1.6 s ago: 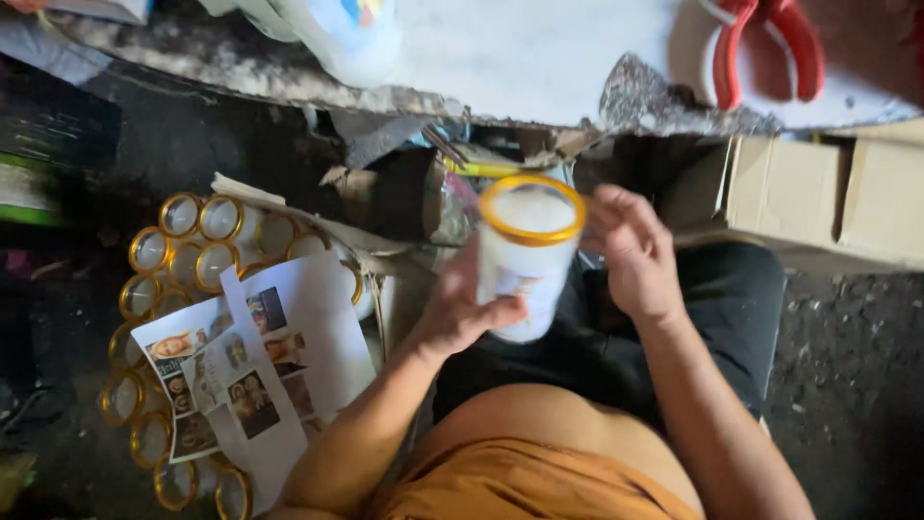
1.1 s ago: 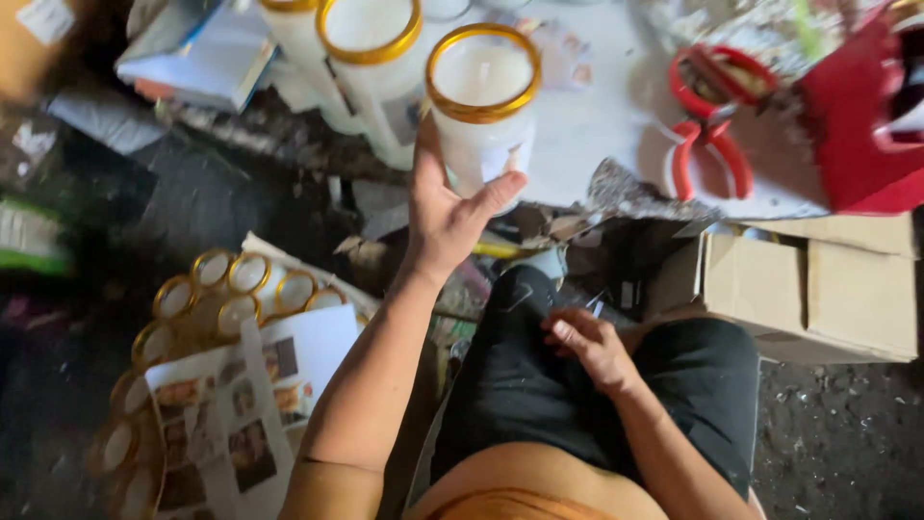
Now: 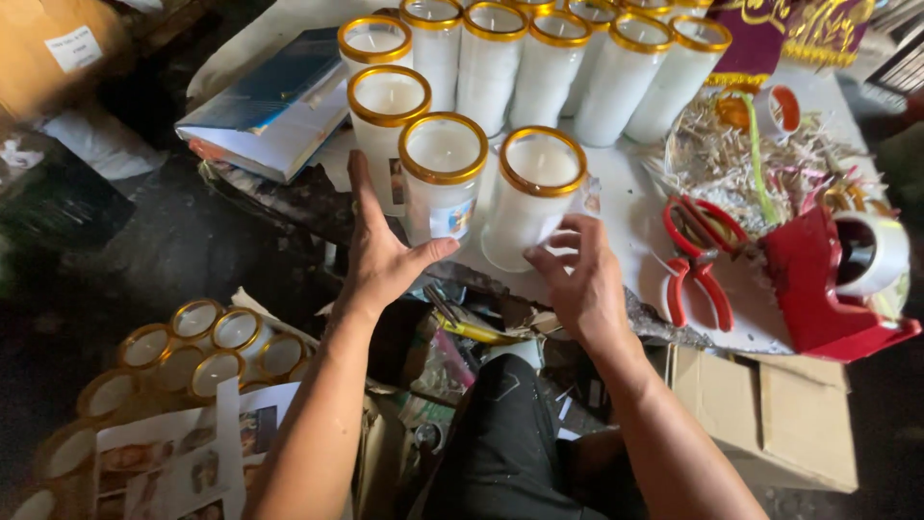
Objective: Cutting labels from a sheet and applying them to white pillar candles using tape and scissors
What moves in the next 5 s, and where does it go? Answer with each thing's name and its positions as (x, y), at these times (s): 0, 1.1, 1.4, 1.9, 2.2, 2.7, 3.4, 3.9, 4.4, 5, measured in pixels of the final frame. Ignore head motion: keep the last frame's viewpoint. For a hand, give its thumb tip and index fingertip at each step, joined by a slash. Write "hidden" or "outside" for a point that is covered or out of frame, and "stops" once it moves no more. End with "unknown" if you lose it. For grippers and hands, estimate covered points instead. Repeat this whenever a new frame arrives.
white gold-rimmed candle with picture label: (531, 199) (496, 115) stops
white gold-rimmed glass candle: (374, 55) (359, 70) outside (625, 167) (630, 220) (629, 227) (549, 271) (549, 283) (549, 278) (545, 288)
red-handled scissors: (700, 224) (700, 224) (700, 224) (700, 224) (693, 224) (684, 224) (618, 368) (567, 406) (614, 358) (643, 345)
left hand: (456, 247)/(356, 153) (446, 245)/(353, 154) (444, 235)/(364, 156) (445, 211)/(384, 155) (443, 217)/(380, 155) (620, 219)/(600, 138) (540, 340)/(472, 242) (544, 351)/(484, 273) (539, 333)/(489, 274) (547, 366)/(477, 272)
right hand: (529, 248)/(561, 222) (407, 62)/(399, 54) outside (679, 138)/(676, 132) (654, 230)/(665, 186) (683, 221)/(701, 227) (597, 378)/(628, 328) (564, 413)/(558, 349) (580, 370)/(584, 317) (624, 348)/(647, 312)

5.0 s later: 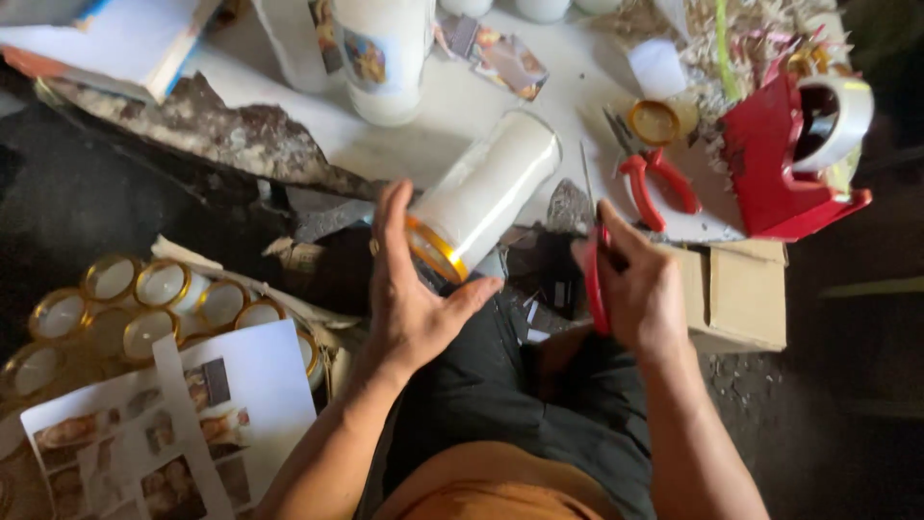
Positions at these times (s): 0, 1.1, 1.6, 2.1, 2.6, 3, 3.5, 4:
white gold-rimmed glass candle: (484, 195) (463, 213) (458, 215) (488, 191) (505, 206) (509, 117) (548, 121) (528, 116)
red-handled scissors: (596, 246) (591, 243) (568, 258) (579, 248) (572, 266) (658, 163) (695, 166) (695, 166)
left hand: (493, 281)/(402, 185) (425, 267)/(397, 194) (395, 251)/(390, 210) (471, 266)/(421, 192) (468, 276)/(463, 231) (531, 148)/outside (559, 205)/(513, 98) (537, 201)/(511, 99)
right hand: (576, 251)/(600, 210) (571, 259)/(578, 204) (562, 263)/(558, 215) (558, 260)/(576, 208) (567, 259)/(563, 217) (664, 172)/(670, 161) (683, 116)/(628, 26) (586, 127)/(554, 145)

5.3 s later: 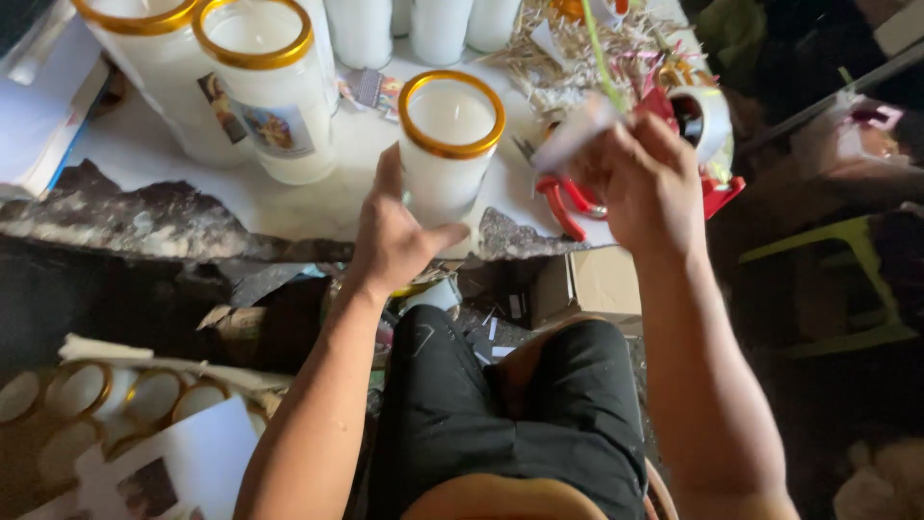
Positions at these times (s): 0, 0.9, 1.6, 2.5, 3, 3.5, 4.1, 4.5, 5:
white gold-rimmed glass candle: (448, 156) (436, 368) (438, 365) (447, 363) (442, 358) (445, 357) (454, 358) stops
small paper picture label: (573, 134) (484, 356) (441, 374) (445, 373) stops
left hand: (458, 230)/(416, 136) (440, 411)/(419, 351) (433, 382)/(417, 346) (445, 393)/(443, 358) (443, 387)/(435, 353) (444, 389)/(438, 355) (445, 388)/(441, 358) (444, 385)/(440, 356) (449, 380)/(442, 352)
right hand: (602, 124)/(601, 133) (488, 351)/(493, 338) (461, 377)/(456, 348) (468, 368)/(462, 336) (477, 361)/(479, 346) (478, 365)/(481, 351) (731, 162)/(735, 158) (767, 190)/(787, 165) (694, 222)/(719, 226)

